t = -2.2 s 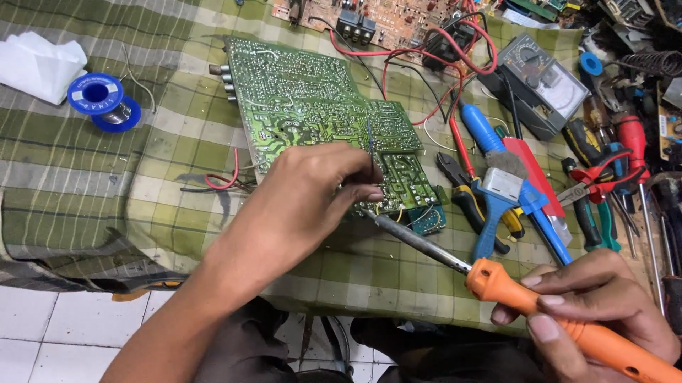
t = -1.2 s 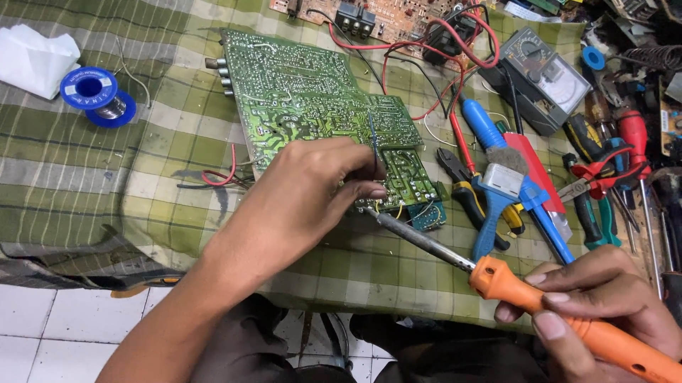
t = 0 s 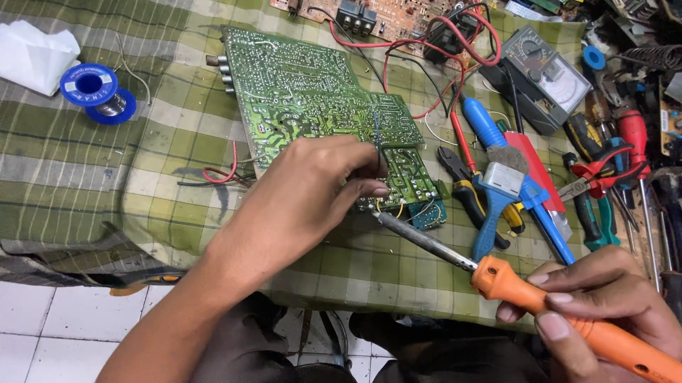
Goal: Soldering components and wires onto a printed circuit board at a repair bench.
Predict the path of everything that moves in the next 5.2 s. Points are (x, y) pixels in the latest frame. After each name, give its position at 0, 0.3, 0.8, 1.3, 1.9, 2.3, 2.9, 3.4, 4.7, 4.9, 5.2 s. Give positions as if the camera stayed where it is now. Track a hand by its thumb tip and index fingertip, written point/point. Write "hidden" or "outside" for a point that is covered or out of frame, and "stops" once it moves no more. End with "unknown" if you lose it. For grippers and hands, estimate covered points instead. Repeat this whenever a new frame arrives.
left hand: (381, 194)/(381, 182) (383, 195)/(379, 183) (381, 194)/(380, 182) (383, 197)/(375, 185) (382, 196)/(379, 186) (384, 196)/(377, 189) (386, 195)/(377, 189) (386, 198)/(378, 187) (391, 198)/(375, 195) (391, 198)/(371, 199) (389, 200)/(371, 200)

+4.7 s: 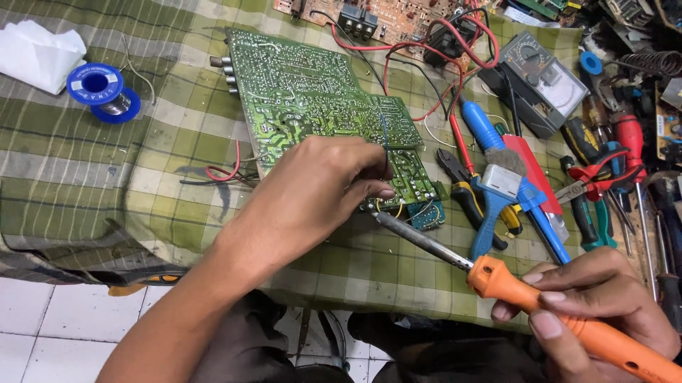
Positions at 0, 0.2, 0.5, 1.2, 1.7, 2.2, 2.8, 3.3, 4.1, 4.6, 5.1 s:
orange-handled soldering iron: (489, 277) (490, 277) (491, 278) (506, 281) (488, 277) stops
right hand: (543, 308)/(552, 302) (543, 307)/(554, 305) (543, 306)/(552, 303) (562, 315)/(572, 313) (538, 305)/(544, 303) (539, 307)/(548, 305) (545, 308)/(551, 306) (544, 307)/(551, 305) (539, 311)/(547, 305) (540, 311)/(546, 308) (541, 306)/(550, 305)

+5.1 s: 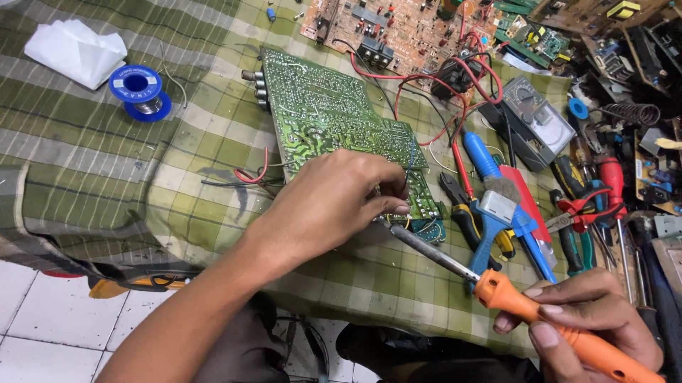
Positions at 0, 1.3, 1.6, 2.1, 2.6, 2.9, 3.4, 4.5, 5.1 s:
orange-handled soldering iron: (494, 289) (496, 291) (492, 290) (491, 290) (495, 291) (497, 292) (506, 295) outside outside
left hand: (406, 213)/(402, 203) (407, 215)/(402, 203) (408, 215)/(400, 203) (408, 215)/(402, 202) (407, 213)/(402, 202) (408, 213)/(404, 200) (409, 216)/(404, 202) (420, 218)/(411, 204) (424, 218)/(417, 203)
right hand: (540, 315)/(548, 314) (543, 320)/(548, 316) (538, 320)/(546, 315) (536, 321)/(543, 313) (540, 320)/(550, 316) (541, 323)/(552, 316) (554, 328)/(562, 322) outside/(672, 321) outside

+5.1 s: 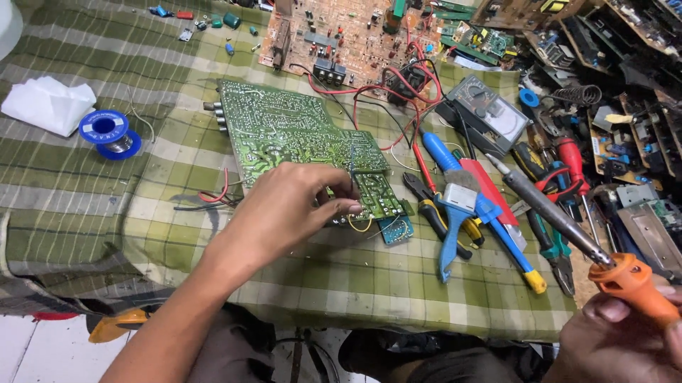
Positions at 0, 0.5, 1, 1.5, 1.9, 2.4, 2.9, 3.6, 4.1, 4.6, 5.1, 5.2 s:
orange-handled soldering iron: (622, 277) (615, 273) (612, 271) (612, 272) (612, 271) (609, 274) (576, 232) (516, 231) (505, 233) (504, 240) (508, 245) (510, 245)
thin blue wire: (352, 170) (354, 169) (355, 168) (354, 168) (353, 167) (351, 169) (357, 185) (454, 304) (440, 301) (428, 302) (336, 273) (367, 265)
left hand: (361, 214)/(356, 202) (363, 212)/(357, 199) (363, 210)/(358, 196) (363, 198)/(353, 193) (360, 182)/(357, 178) (358, 188)/(358, 182) (363, 202)/(361, 223) (426, 313)/(418, 323) (420, 315)/(411, 314) (437, 326)/(435, 306) (450, 297)/(457, 306) (440, 318)/(443, 297)
right hand: (620, 298)/(672, 305) (621, 299)/outside (618, 300)/(679, 316) (618, 299)/outside (627, 303)/(667, 304) (625, 301)/(656, 303) (598, 293)/(613, 283) (481, 300)/(482, 288) (471, 298)/(474, 284) (466, 305)/(461, 291) (472, 307)/(471, 298) (474, 306)/(474, 296)

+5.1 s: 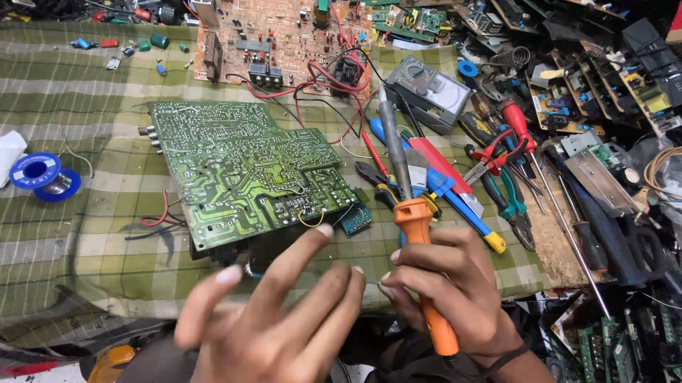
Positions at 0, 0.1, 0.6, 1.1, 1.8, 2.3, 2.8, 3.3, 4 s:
orange-handled soldering iron: (412, 215) (414, 214) (453, 206) (461, 226) (439, 201) (449, 194) (474, 216) (386, 262) (368, 278)
thin blue wire: (254, 272) (284, 259) (319, 236) (319, 261) (282, 267) (255, 215) (238, 183) (237, 193) (259, 195)
left hand: (339, 273)/(359, 281) (332, 295)/(350, 276) (353, 350)/(363, 286) (380, 268)/(378, 267) (342, 242)/(342, 235) (261, 186)/(256, 176) (277, 189)/(276, 189) (276, 202)/(268, 199) (273, 206)/(264, 209)
right hand: (388, 280)/(387, 271) (389, 278)/(389, 268) (410, 263)/(409, 253) (410, 275)/(403, 268) (456, 263)/(453, 239) (477, 236)/(487, 226) (501, 245)/(519, 236) (411, 283)/(419, 276) (391, 294)/(400, 295)

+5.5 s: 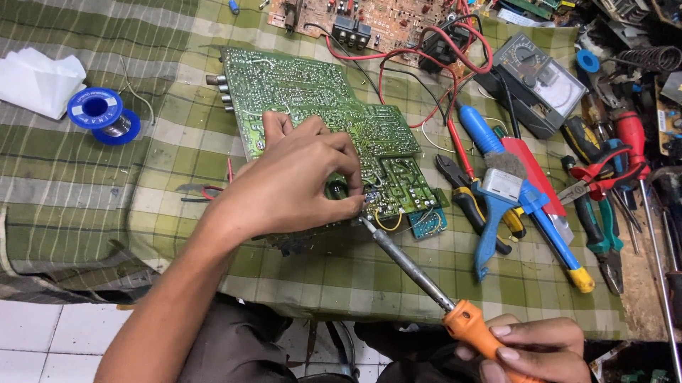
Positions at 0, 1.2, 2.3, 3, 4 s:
left hand: (370, 204)/(353, 205) (368, 213)/(354, 205) (364, 220)/(351, 212) stops

